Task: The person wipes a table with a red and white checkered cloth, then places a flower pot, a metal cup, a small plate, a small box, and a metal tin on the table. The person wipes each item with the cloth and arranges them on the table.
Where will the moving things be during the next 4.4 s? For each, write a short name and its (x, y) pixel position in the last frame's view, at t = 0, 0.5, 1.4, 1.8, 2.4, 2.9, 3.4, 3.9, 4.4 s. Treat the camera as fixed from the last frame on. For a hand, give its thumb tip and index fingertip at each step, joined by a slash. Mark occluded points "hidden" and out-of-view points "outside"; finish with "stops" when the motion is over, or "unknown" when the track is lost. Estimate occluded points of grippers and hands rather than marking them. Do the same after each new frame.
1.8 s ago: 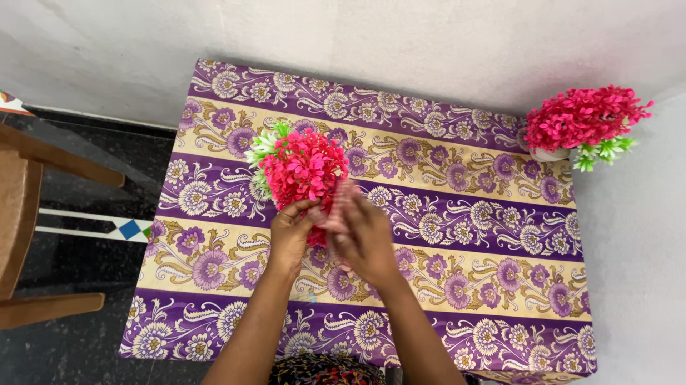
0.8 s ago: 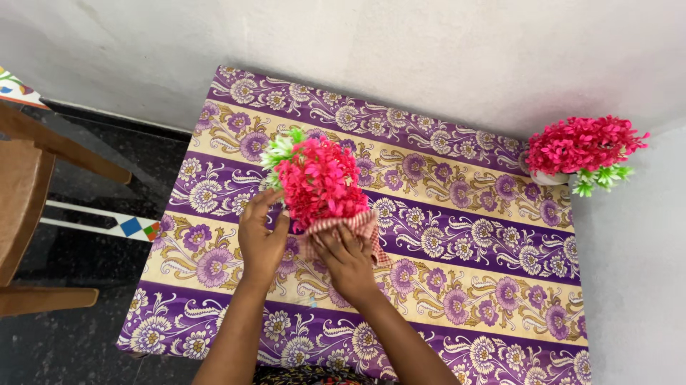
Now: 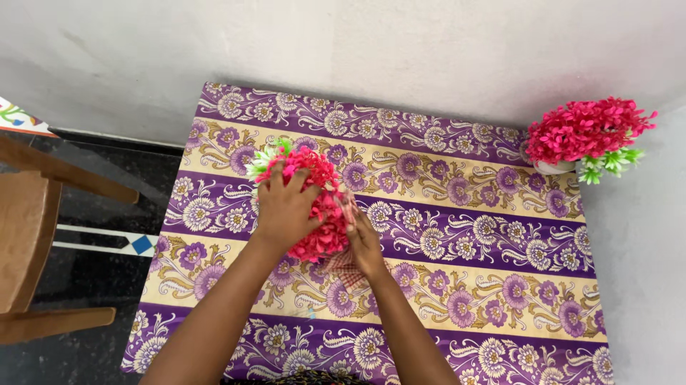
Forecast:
red and white checkered cloth: (347, 257) (379, 239) (346, 209) (349, 243) (340, 237) (320, 227) (342, 243) (344, 227) (338, 178)
white pot with pink and green flowers: (304, 199) (318, 177) (325, 181) (319, 180) (314, 178) (315, 173) (314, 172) (318, 165) (294, 165)
left hand: (322, 218)/(316, 189) (326, 168)/(313, 150) (280, 151)/(288, 145) (261, 166)/(269, 154) (261, 209)/(249, 188) (264, 234)/(268, 210) (316, 215)/(292, 169) (322, 182)/(324, 144) (278, 189)/(287, 160)
right hand: (350, 223)/(341, 212) (409, 220)/(399, 203) (324, 215)/(317, 199) (354, 236)/(344, 221) (298, 249)/(290, 230) (272, 238)/(261, 218) (362, 241)/(354, 230) (348, 208)/(346, 194) (336, 197)/(327, 182)

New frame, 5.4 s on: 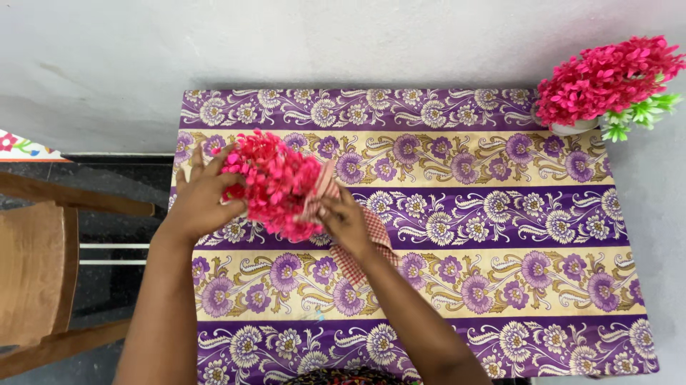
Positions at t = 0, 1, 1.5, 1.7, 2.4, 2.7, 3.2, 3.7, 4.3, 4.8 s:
red and white checkered cloth: (348, 222) (312, 253) (350, 260) (362, 239) (396, 260) (398, 252) (436, 269) (351, 252) (371, 265) (358, 268)
white pot with pink and green flowers: (272, 186) (261, 224) (296, 232) (288, 227) (279, 232) (281, 231) (287, 235) (280, 232) (289, 227) (267, 231)
left hand: (247, 204)/(243, 186) (231, 202)/(251, 186) (289, 250)/(272, 200) (285, 245)/(263, 199) (261, 240)/(230, 211) (334, 257)/(333, 224) (314, 231)/(301, 224) (274, 242)/(261, 224) (340, 253)/(311, 201) (265, 231)/(245, 208)
right hand: (316, 213)/(312, 202) (273, 273)/(258, 262) (366, 260)/(354, 252) (384, 231)/(372, 219) (454, 237)/(444, 230) (443, 233)/(435, 226) (477, 240)/(475, 229) (313, 243)/(306, 227) (388, 240)/(383, 232) (303, 255)/(298, 222)

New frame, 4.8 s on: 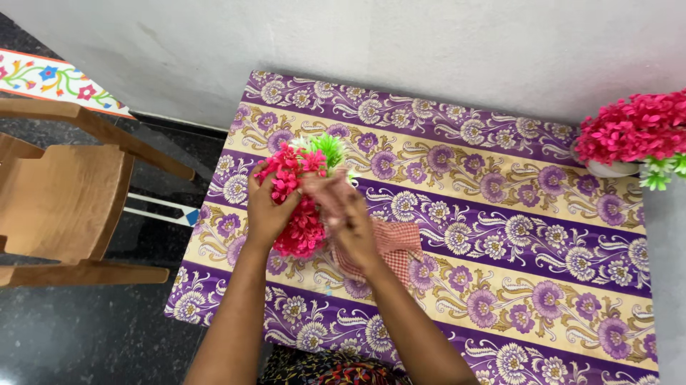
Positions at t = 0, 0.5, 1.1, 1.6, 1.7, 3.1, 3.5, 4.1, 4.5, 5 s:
red and white checkered cloth: (377, 240) (369, 240) (369, 243) (369, 235) (371, 235) (386, 240) (443, 241) (377, 211) (428, 241) (374, 220)
white pot with pink and green flowers: (302, 195) (284, 199) (278, 202) (282, 204) (281, 204) (322, 221) (324, 203) (327, 201) (312, 189) (336, 184)
left hand: (301, 193)/(287, 171) (273, 196)/(260, 177) (273, 202)/(254, 184) (276, 214)/(263, 193) (274, 216)/(262, 194) (285, 225)/(295, 206) (298, 225)/(293, 210) (315, 220)/(292, 214) (310, 200)/(299, 215) (328, 222)/(325, 192)
right hand: (331, 219)/(332, 189) (360, 241)/(354, 229) (323, 238)/(311, 227) (316, 230)/(303, 215) (322, 237)/(311, 222) (408, 225)/(391, 226) (499, 218)/(484, 203) (382, 226)/(372, 211) (465, 230)/(469, 220) (340, 230)/(345, 199)

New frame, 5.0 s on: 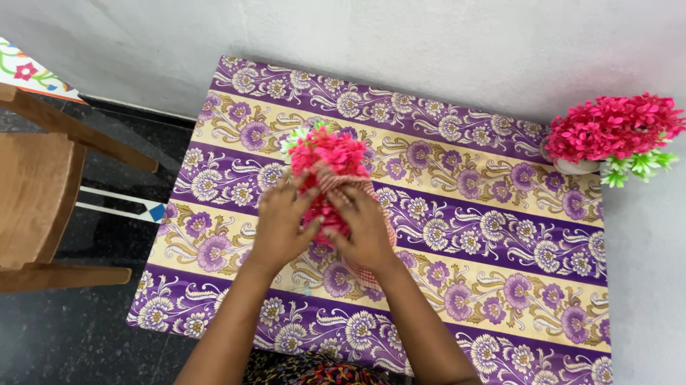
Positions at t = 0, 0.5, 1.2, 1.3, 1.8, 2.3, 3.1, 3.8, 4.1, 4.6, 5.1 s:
red and white checkered cloth: (367, 214) (377, 247) (374, 236) (384, 235) (363, 217) (397, 233) (356, 222) (353, 226) (352, 227) (349, 236) (352, 226)
white pot with pink and green flowers: (326, 176) (326, 183) (327, 175) (331, 175) (326, 165) (290, 194) (254, 199) (248, 195) (246, 198) (246, 198) (263, 184)
left hand: (317, 217)/(314, 185) (317, 222)/(304, 180) (346, 233)/(358, 192) (352, 208)/(349, 178) (336, 154)/(320, 140) (275, 215)/(264, 199) (284, 241)/(279, 227) (295, 225)/(285, 205) (300, 231)/(285, 216) (296, 232)/(288, 215) (311, 237)/(302, 220)
right hand: (331, 225)/(336, 192) (397, 234)/(395, 222) (387, 233)/(386, 213) (403, 235)/(404, 217) (345, 222)/(347, 200) (405, 219)/(409, 202) (310, 223)/(312, 196) (288, 231)/(295, 200) (295, 187)/(300, 179) (300, 236)/(304, 212) (342, 190)/(320, 186)

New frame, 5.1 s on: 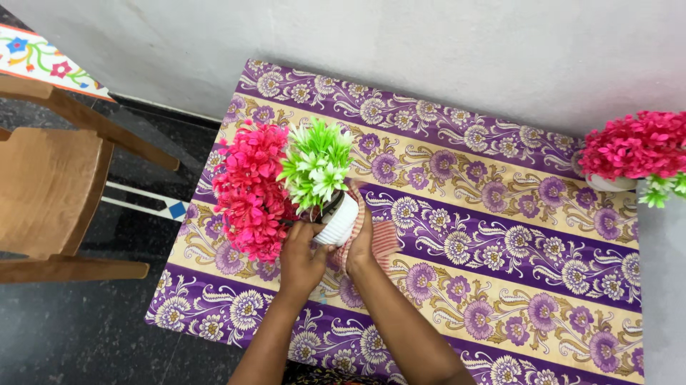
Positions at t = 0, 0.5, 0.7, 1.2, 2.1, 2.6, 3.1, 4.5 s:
red and white checkered cloth: (373, 237) (358, 232) (360, 247) (340, 271) (418, 262) stops
white pot with pink and green flowers: (285, 190) (276, 190) (291, 193) (309, 169) (347, 185) (342, 165) (316, 93) (287, 65)
left hand: (330, 246)/(322, 228) (326, 240)/(319, 227) (333, 250)/(332, 235) (326, 236)/(335, 217) (313, 244)/(330, 227) (299, 219)/(306, 205) (268, 202)/(252, 173) (257, 193)/(245, 165)
right hand: (363, 200)/(342, 194) (349, 235)/(352, 211) (375, 214)/(369, 193) (352, 234)/(335, 234) (351, 244)/(363, 220) (335, 216)/(346, 201) (323, 135)/(331, 127) (319, 89)/(318, 86)

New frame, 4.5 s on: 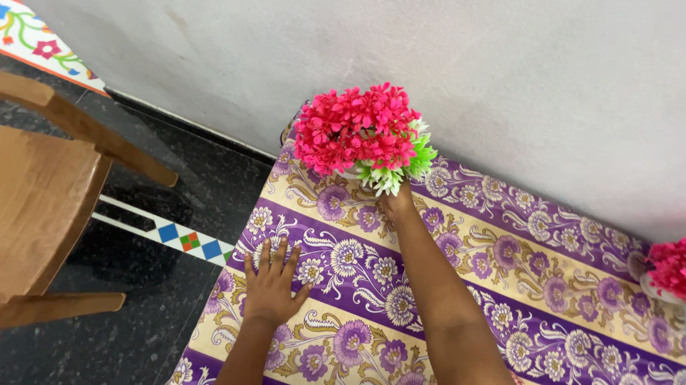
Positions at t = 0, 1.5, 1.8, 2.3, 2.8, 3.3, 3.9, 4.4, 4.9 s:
white pot with pink and green flowers: (362, 141) (350, 132) (350, 132) (350, 132) (350, 132) (350, 132) (350, 132) (350, 132) hidden
left hand: (309, 283)/(296, 245) (304, 283)/(292, 244) (305, 283)/(293, 245) (303, 279)/(289, 250) (295, 363)/(257, 342) (348, 375)/(316, 346) outside outside outside
right hand: (384, 164)/(380, 156) (423, 328)/(441, 306) (423, 327)/(441, 304) (428, 325)/(444, 303) outside/(487, 384) outside outside outside outside

